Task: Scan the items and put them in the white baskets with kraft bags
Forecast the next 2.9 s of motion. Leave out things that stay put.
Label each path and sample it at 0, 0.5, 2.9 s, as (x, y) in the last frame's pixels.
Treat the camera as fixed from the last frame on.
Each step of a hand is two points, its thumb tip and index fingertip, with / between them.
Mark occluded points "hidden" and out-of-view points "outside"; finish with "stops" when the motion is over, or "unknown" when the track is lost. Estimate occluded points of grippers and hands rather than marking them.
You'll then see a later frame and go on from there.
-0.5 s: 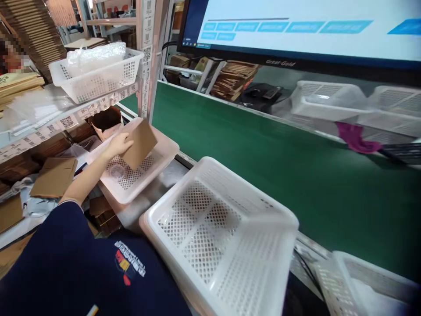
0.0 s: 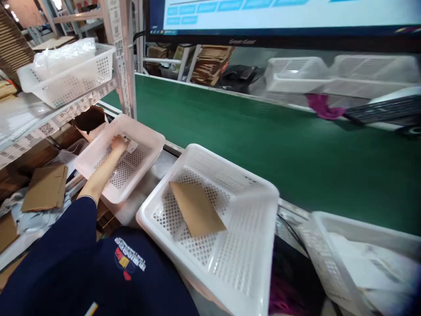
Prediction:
gray barcode scanner: hidden outside (284, 283)
flat packet with barcode label: (130, 145) (168, 132) hidden
left hand: (132, 140)/(127, 138) (164, 136)/(155, 134) (218, 138)/(235, 157)

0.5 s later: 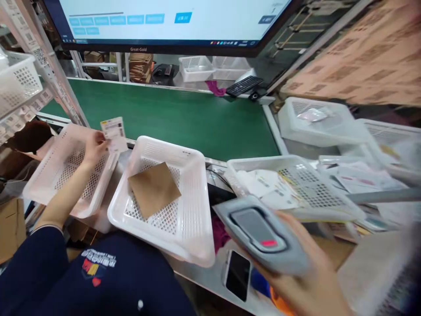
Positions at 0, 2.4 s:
gray barcode scanner: (260, 233) (203, 223)
left hand: (111, 139)/(104, 139) (137, 133)/(160, 143)
right hand: (247, 229)/(241, 210) (207, 248)/(210, 212)

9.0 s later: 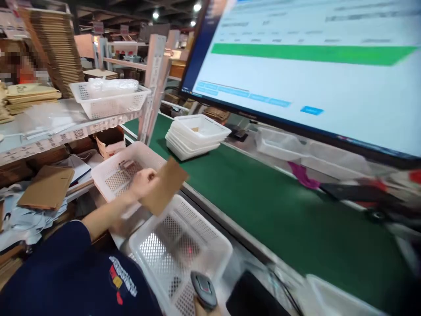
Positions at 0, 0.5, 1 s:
brown kraft bag: (164, 185) (170, 247) (170, 247)
small labeled packet: (126, 164) (126, 164) (155, 160)
left hand: (155, 182)/(157, 182) (123, 159)/(121, 147) (147, 157)/(149, 157)

